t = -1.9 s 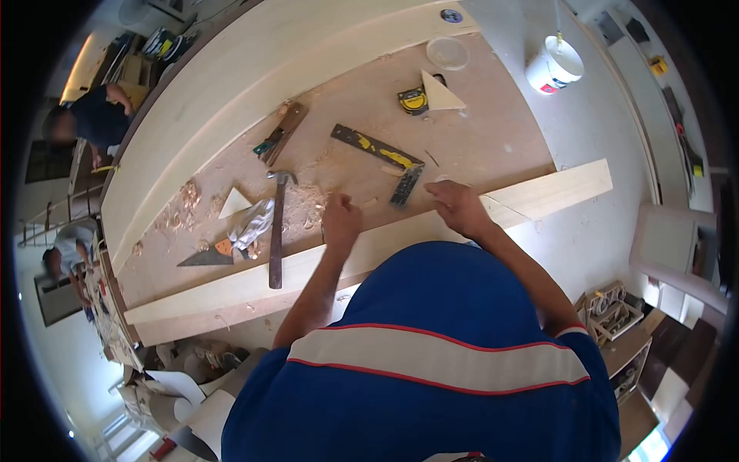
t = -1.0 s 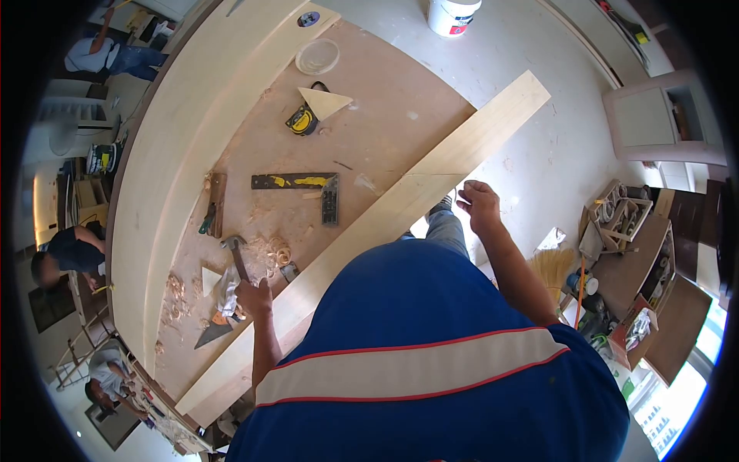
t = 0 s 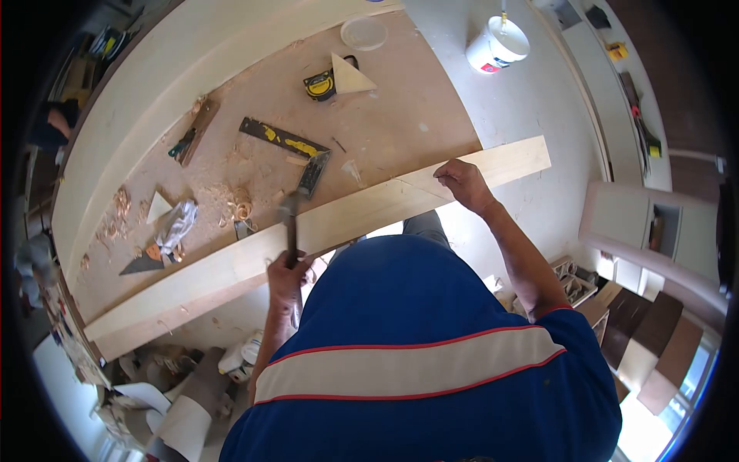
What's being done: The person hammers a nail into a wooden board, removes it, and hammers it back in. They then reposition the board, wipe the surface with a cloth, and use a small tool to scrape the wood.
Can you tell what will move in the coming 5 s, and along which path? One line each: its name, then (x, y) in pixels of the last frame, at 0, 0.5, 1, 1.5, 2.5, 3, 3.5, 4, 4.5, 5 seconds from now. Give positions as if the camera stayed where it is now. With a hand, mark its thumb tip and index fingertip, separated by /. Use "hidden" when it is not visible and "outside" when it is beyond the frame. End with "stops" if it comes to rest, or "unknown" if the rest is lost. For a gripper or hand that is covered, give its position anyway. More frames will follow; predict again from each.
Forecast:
claw hammer with wooden handle: (292, 243) (373, 245) (362, 214) (353, 198) (415, 170) (421, 167) (423, 166) (424, 170) (437, 153) (434, 156)
metal nail: (436, 178) (444, 173) (444, 186) (423, 178) (450, 183) stops
left hand: (310, 256)/(305, 257) (393, 262)/(381, 262) (377, 238)/(361, 227) (353, 218)/(347, 201) (417, 180)/(410, 170) (422, 174)/(418, 163) (427, 173)/(427, 156) (424, 175)/(427, 158) (438, 160)/(440, 141) (435, 162)/(438, 144)
right hand: (444, 180)/(439, 176) (443, 170)/(442, 171) (444, 181)/(443, 182) (425, 176)/(425, 175) (450, 186)/(451, 185) stops

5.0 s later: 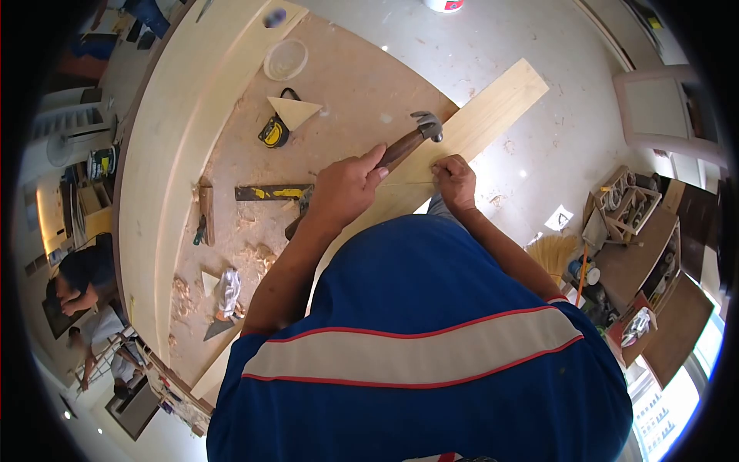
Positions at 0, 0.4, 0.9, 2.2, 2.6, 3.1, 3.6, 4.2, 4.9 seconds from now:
claw hammer with wooden handle: (387, 158) (388, 161) (384, 164) (376, 151) (378, 143) (379, 150) (378, 134) (380, 141) (380, 142)
long pale wooden board: (379, 207) (379, 207) (378, 203) (363, 204) stops
metal nail: (436, 166) (435, 167) hidden (419, 153) stops
left hand: (383, 169)/(381, 146) (386, 174)/(382, 151) (381, 171)/(380, 151) (369, 163)/(374, 140) (369, 155)/(372, 134) (371, 161)/(373, 141) (371, 146)/(371, 127) (373, 149)/(374, 129) (371, 153)/(372, 134)
right hand: (434, 169)/(437, 168) (434, 169)/(436, 169) (433, 169)/(437, 169) (421, 156)/(424, 157) stops

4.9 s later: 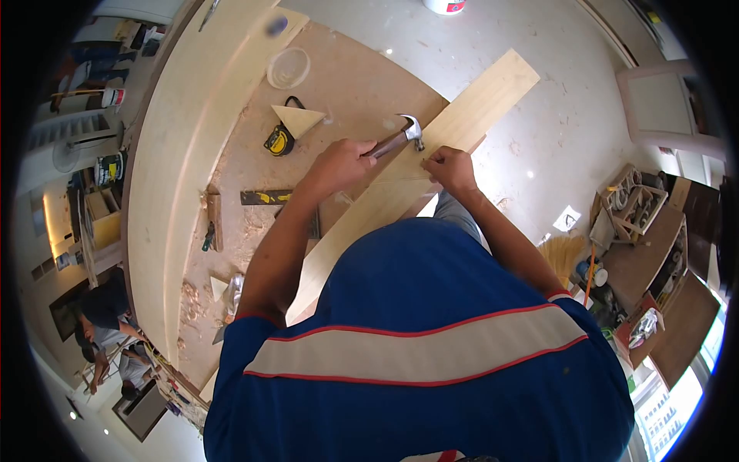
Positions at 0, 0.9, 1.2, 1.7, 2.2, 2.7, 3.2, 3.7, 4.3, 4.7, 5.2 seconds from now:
claw hammer with wooden handle: (381, 149) (381, 152) (384, 153) (369, 132) (380, 154) (366, 129) (380, 162) (363, 124) (374, 144) (354, 129) (378, 163)
left hand: (373, 160)/(373, 141) (373, 156)/(377, 134) (374, 161)/(380, 139) (366, 147)/(367, 132) (370, 152)/(374, 133) (367, 141)/(371, 124) (370, 165)/(380, 145) (367, 141)/(372, 121) (368, 155)/(371, 139) (363, 140)/(363, 122) (368, 172)/(376, 150)

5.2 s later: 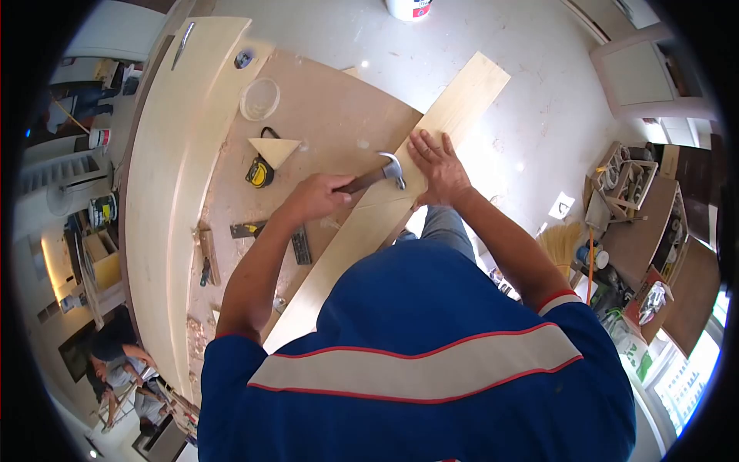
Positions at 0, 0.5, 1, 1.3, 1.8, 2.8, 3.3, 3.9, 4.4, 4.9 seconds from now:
claw hammer with wooden handle: (356, 185) (350, 173) (354, 195) (352, 197) (283, 257) (311, 233) (332, 212) (334, 220) (341, 204) (343, 176)
left hand: (347, 195)/(353, 171) (343, 186)/(345, 164) (347, 204)/(348, 184) (347, 207)/(349, 191) (290, 261)/(290, 249) (322, 243)/(320, 229) (345, 227)/(344, 209) (347, 233)/(344, 217) (354, 218)/(352, 202) (343, 189)/(339, 167)
right hand: (418, 205)/(411, 144) (419, 206)/(411, 146) (418, 203)/(410, 140) (417, 204)/(409, 142) (352, 191)/(354, 179) (397, 172)/(399, 174) (408, 171)/(405, 169) (403, 173)/(404, 174) (399, 181)/(403, 180) (399, 181)/(400, 180)

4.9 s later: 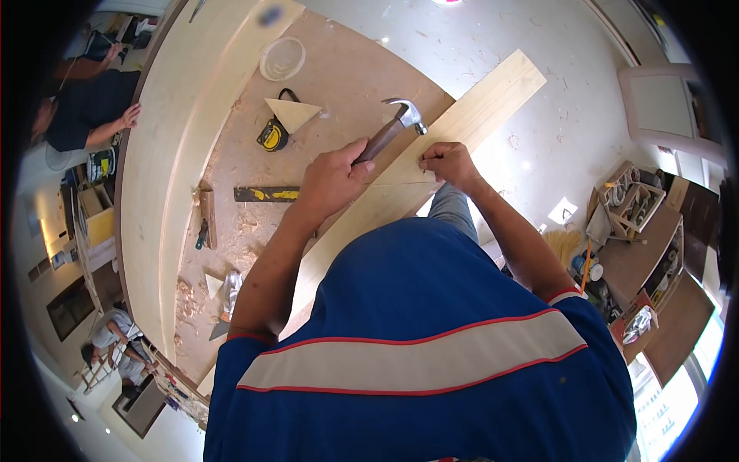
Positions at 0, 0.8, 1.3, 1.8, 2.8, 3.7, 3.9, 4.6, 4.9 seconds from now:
claw hammer with wooden handle: (369, 151) (375, 155) (374, 159) (357, 131) (358, 142) (385, 222) (387, 219) (392, 282) (453, 284)
long pale wooden board: (367, 211) (367, 211) (367, 211) (367, 211) (367, 211) (374, 208) (375, 205) (361, 230) (360, 236)
metal nail: (423, 164) (421, 163) (420, 162) (421, 164) (421, 166) (418, 134) (417, 133) hidden hidden
left hand: (369, 165)/(365, 141) (371, 172)/(370, 150) (367, 169)/(362, 142) (357, 149)/(351, 123) (366, 174)/(360, 153) (391, 231)/(380, 219) (392, 230)/(378, 225) (402, 280)/(401, 290) (461, 277)/(466, 281)
right hand: (422, 164)/(423, 163) (421, 167)/(424, 167) (421, 164)/(425, 164) (420, 169)/(423, 170) (421, 171)/(423, 172) (429, 142)/(424, 135) (429, 144)/(424, 137) (422, 117)/(419, 116) (424, 150)/(412, 138)

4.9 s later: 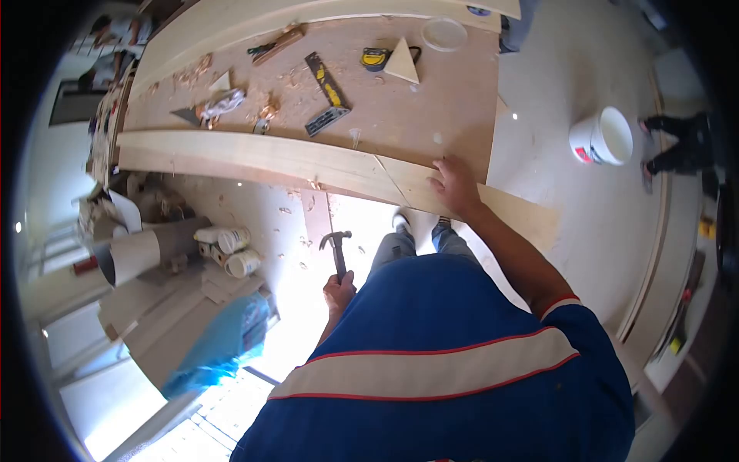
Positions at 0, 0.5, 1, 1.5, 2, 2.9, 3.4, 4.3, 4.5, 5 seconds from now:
claw hammer with wooden handle: (341, 269) (372, 305) (379, 327) (390, 281) (378, 213) (355, 175) (364, 174) (387, 151) (394, 145) (399, 144)
left hand: (350, 272)/(350, 279) (381, 305)/(383, 312) (387, 329)/(391, 332) (402, 284)/(400, 288) (390, 228)/(384, 231) (358, 190)/(352, 186) (367, 189)/(361, 181) (379, 158)/(391, 143) (388, 154)/(400, 139) (392, 150)/(403, 134)
right hand: (432, 178)/(436, 163) (407, 190)/(431, 165) (438, 162)/(428, 146) (423, 187)/(422, 187) (427, 187)/(426, 196) (423, 198)/(427, 201) (422, 186)/(421, 191) (416, 186)/(415, 192) stops

